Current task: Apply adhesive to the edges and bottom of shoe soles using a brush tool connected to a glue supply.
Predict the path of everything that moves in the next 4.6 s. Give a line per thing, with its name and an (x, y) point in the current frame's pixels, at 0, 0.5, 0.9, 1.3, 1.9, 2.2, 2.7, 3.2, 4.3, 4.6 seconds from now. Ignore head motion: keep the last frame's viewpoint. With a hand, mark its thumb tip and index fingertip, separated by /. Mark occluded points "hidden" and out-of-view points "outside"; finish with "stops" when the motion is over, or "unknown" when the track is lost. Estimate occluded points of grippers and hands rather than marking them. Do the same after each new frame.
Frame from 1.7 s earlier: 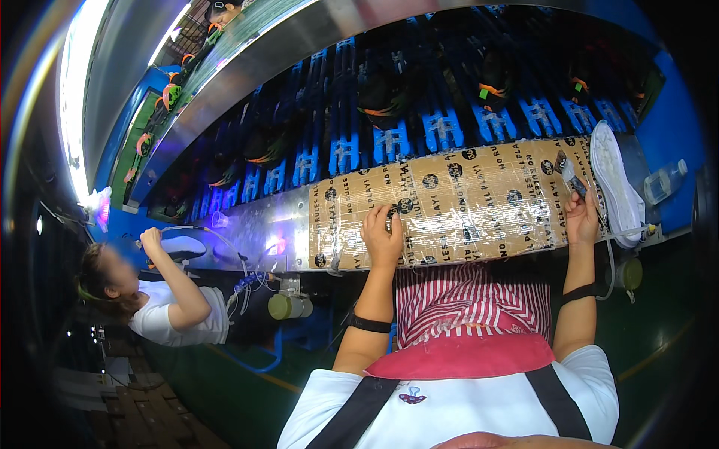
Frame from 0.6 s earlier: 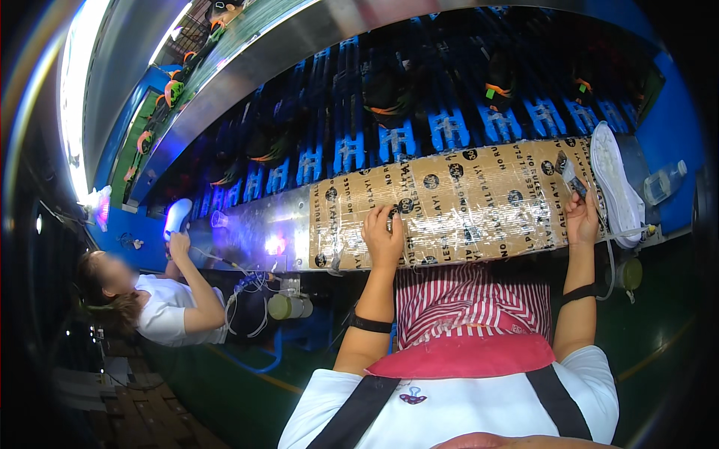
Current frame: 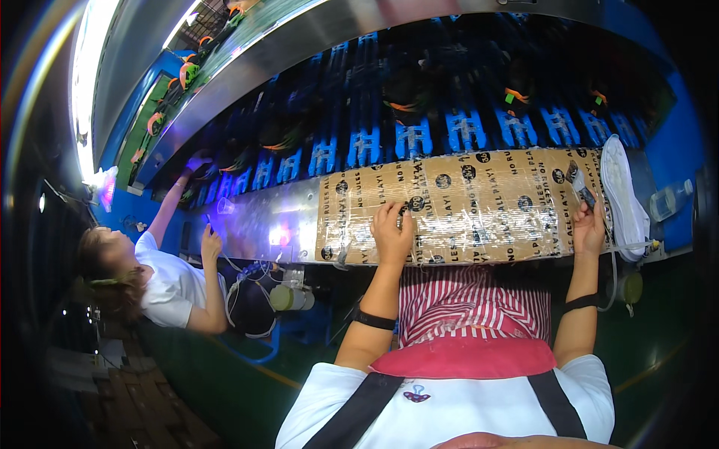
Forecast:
left hand: (407, 214)/(401, 204) (408, 214)/(402, 203) (408, 213)/(402, 203) (407, 213)/(403, 203) (403, 213)/(401, 206) (399, 213)/(398, 215) stops

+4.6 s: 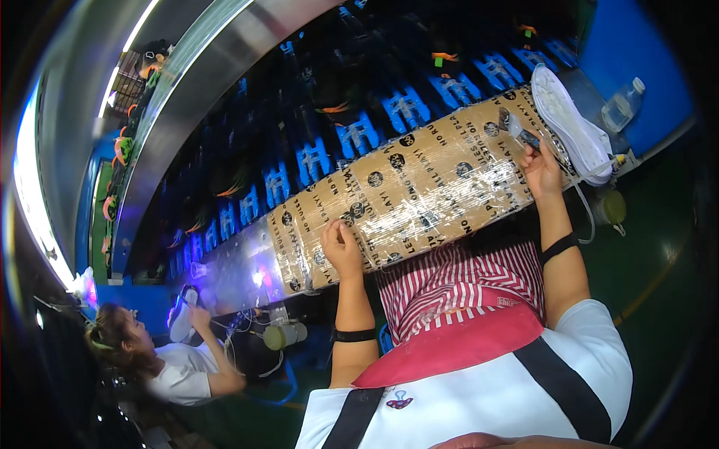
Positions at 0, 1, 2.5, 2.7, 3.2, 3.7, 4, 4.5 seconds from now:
glue brush with supply tube: (526, 137) (526, 136) (535, 127) (532, 124) (529, 130) (528, 138) (527, 143) (532, 145)
black sole with orange heel: hidden hidden hidden hidden hidden (112, 158) (131, 128) (135, 126)
left hand: (342, 226)/(342, 222) (337, 239)/(336, 223) (345, 223)/(344, 217) (347, 222)/(346, 215) (347, 223)/(346, 215) (142, 172)/(127, 172) (146, 137)/(127, 130) (137, 142)/(118, 131)

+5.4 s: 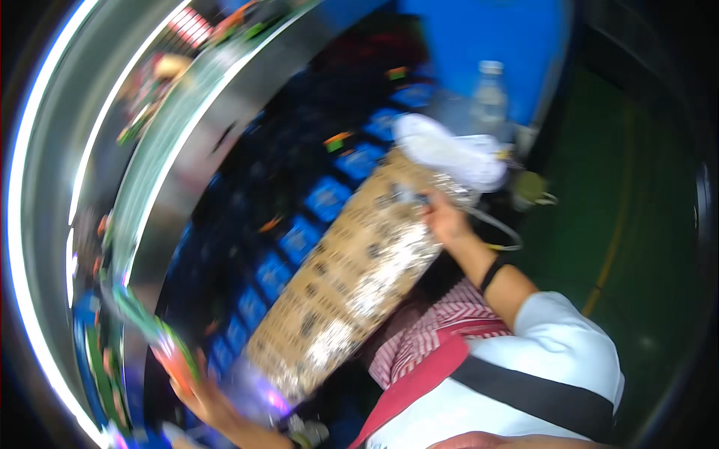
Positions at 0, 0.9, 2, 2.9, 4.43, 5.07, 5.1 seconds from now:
glue brush with supply tube: (418, 199) (441, 235) (388, 311) (372, 351) (387, 371) (397, 358) (397, 363)
black sole with orange heel: (155, 331) (333, 300) (371, 315) (361, 314) (331, 317) (318, 323) (319, 322)
left hand: (187, 376)/(167, 354) (324, 320)/(333, 302) (370, 330)/(396, 307) (368, 336)/(387, 311) (339, 341)/(364, 310) (324, 352)/(351, 312) (324, 352)/(354, 312)
right hand: (433, 194)/(420, 193) (445, 230)/(435, 227) (384, 317)/(380, 306) (374, 353)/(363, 347) (389, 377)/(378, 368) (397, 365)/(389, 356) (398, 368)/(389, 360)

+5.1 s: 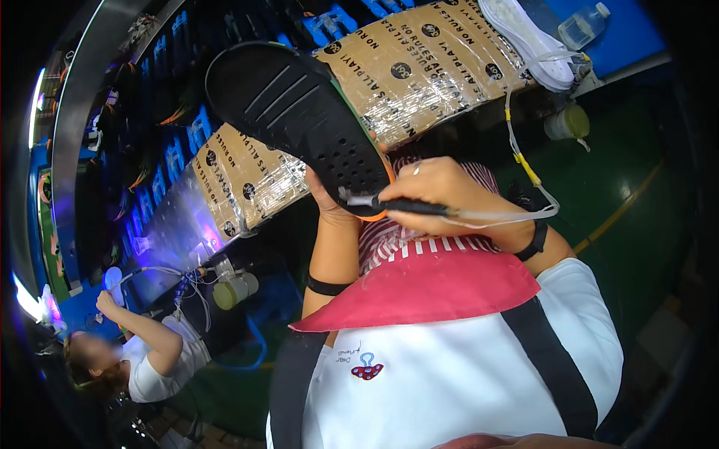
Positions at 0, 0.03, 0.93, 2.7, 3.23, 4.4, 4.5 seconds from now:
glue brush with supply tube: (402, 205) (400, 212) (413, 226) (446, 134) (427, 113) (383, 143) (385, 144)
black sole with orange heel: (306, 123) (307, 123) (317, 117) (275, 116) (341, 136) (377, 159) (375, 158)
left hand: (296, 169)/(351, 127) (297, 169)/(356, 129) (297, 169)/(362, 140) (273, 139)/(288, 107) (308, 164)/(358, 130) (344, 175)/(379, 147) (341, 176)/(376, 145)
right hand: (398, 216)/(393, 199) (398, 220)/(391, 204) (407, 242)/(392, 225) (448, 152)/(437, 126) (429, 118)/(421, 102) (372, 149)/(371, 131) (374, 154)/(371, 134)

